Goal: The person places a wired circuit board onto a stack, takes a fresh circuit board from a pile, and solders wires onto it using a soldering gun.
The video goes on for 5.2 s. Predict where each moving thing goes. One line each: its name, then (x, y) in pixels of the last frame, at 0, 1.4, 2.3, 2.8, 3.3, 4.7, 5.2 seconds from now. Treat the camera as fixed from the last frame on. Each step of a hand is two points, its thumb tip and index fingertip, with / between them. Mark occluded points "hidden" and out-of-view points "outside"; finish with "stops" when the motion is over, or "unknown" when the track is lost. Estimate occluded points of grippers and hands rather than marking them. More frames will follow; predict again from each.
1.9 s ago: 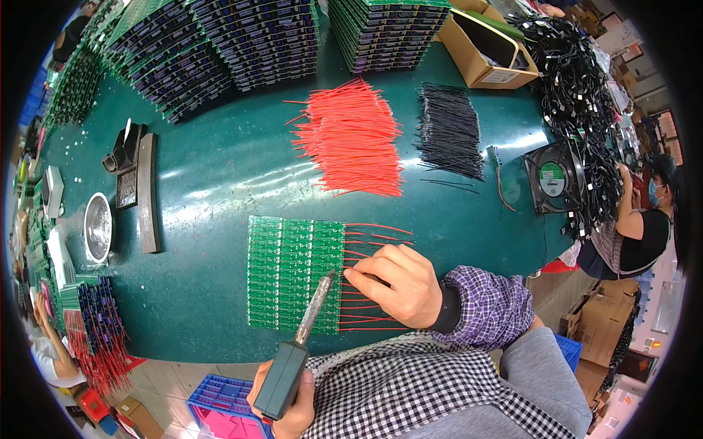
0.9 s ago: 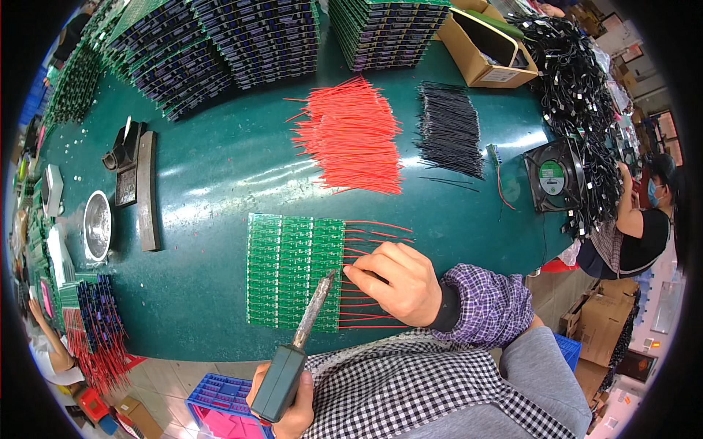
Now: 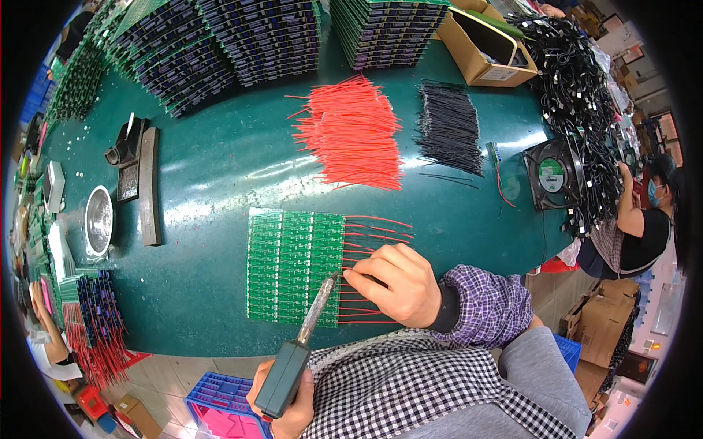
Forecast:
soldering gun: (289, 365) (287, 376) (285, 376) (289, 372) (287, 372) (291, 376) (283, 381)
left hand: (311, 373)/(293, 361) (308, 381)/(291, 368) (310, 379)/(291, 368) (310, 379)/(292, 366) (310, 379)/(290, 366) (313, 381)/(295, 370) (295, 385)/(274, 378)

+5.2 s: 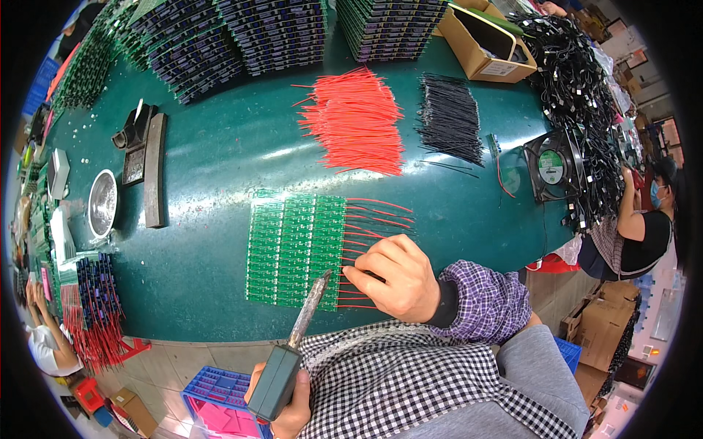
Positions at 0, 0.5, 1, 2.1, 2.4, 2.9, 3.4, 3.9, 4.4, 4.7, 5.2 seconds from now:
soldering gun: (280, 370) (276, 365) (267, 356) (273, 367) (266, 368) (283, 372) (291, 371) (292, 368) (285, 373) (285, 374) (291, 374)
small bunch of black wires: (450, 167) (450, 167) (450, 167) (417, 196) (408, 203) (338, 283) (338, 282) (338, 281) (339, 282) (339, 289) (337, 292)
left hand: (292, 374)/(271, 367) (304, 369)/(280, 351) (293, 364)/(281, 345) (296, 372)/(277, 357) (290, 373)/(267, 358) (296, 380)/(274, 369) (303, 380)/(287, 372) (306, 378)/(294, 374) (300, 382)/(284, 374) (299, 382)/(280, 374) (302, 384)/(286, 375)
right hand: (362, 280)/(352, 271) (376, 272)/(369, 259) (450, 167)/(450, 150) (437, 189)/(439, 189) (430, 206)/(429, 201) (370, 294)/(355, 278) (366, 296)/(355, 280) (366, 296)/(356, 282) (366, 296)/(356, 281) (363, 298)/(355, 284) (363, 300)/(354, 289)

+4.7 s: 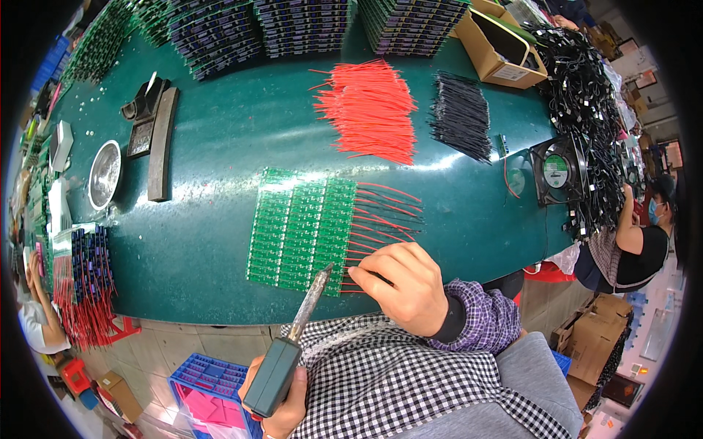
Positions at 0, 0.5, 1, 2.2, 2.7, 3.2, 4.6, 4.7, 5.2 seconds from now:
small bunch of black wires: (349, 268) (347, 270) (347, 270) (347, 276) (346, 276) hidden (347, 287) stops

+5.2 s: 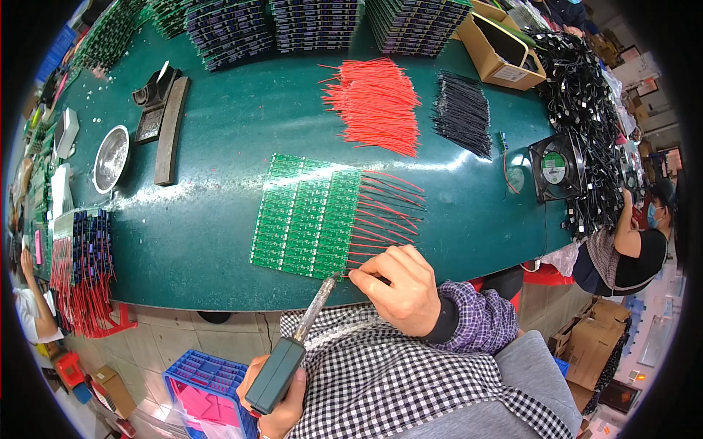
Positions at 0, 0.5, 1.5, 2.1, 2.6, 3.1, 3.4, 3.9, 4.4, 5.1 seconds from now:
soldering gun: (282, 362) (285, 360) (274, 357) (270, 321) (261, 320) (283, 326) (266, 327) (269, 366) (281, 366) (286, 365)
small bunch of black wires: (348, 272) (348, 273) (377, 269) (361, 324) (368, 314) (333, 339) (335, 322) (344, 278) stops
left hand: (293, 374)/(274, 364) (297, 373)/(277, 362) (289, 367)/(269, 358) (324, 341)/(285, 314) (309, 337)/(272, 311) (325, 339)/(299, 317) (311, 340)/(282, 319) (290, 374)/(264, 359) (293, 376)/(272, 366) (300, 375)/(284, 366)
right hand: (367, 285)/(360, 276) (366, 287)/(359, 278) (398, 288)/(388, 272) (377, 321)/(379, 306) (374, 327)/(371, 314) (346, 345)/(341, 335) (344, 327)/(344, 320) (350, 284)/(353, 279) stops

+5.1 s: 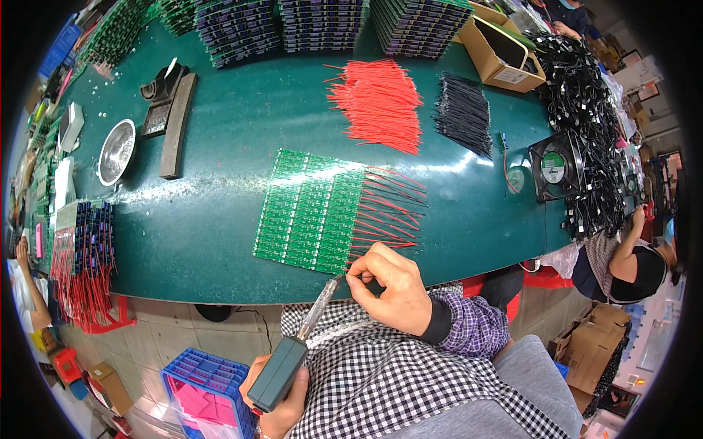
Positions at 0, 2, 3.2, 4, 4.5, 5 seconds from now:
soldering gun: (286, 360) (269, 301) (229, 254) (237, 246) (244, 255) (245, 257)
left hand: (300, 370)/(284, 361) (302, 320)/(266, 302) (258, 284)/(242, 265) (272, 277)/(227, 267) (276, 274)/(237, 264) (273, 271)/(236, 261)
right hand: (353, 279)/(356, 274) (407, 276)/(407, 271) (372, 116)/(374, 111) (376, 121)/(370, 110) (377, 116)/(373, 113) (381, 113)/(377, 110)

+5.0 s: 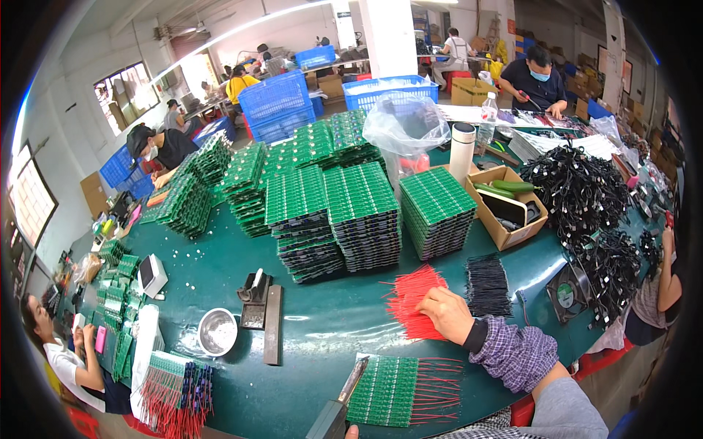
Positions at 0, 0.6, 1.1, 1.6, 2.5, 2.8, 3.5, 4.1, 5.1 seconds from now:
soldering gun: (332, 417) (327, 421) (317, 426) (305, 430) (349, 419) (352, 417) (354, 415) (347, 421) (351, 423)
small bunch of red wires: (417, 308) (399, 325) (392, 326) (384, 327) (400, 361) stops
left hand: (355, 426)/(323, 420) (354, 427)/(328, 421) (344, 430)/(325, 424) (341, 437)/(316, 424) (364, 429)/(346, 418) (367, 428)/(349, 418) (369, 423)/(357, 420) (364, 431)/(347, 423) (367, 430)/(354, 425)
right hand: (425, 311)/(421, 310) (409, 336)/(409, 331) (393, 349)/(396, 347) (397, 343)/(395, 340) (415, 366)/(405, 359) (415, 369)/(406, 359) stops

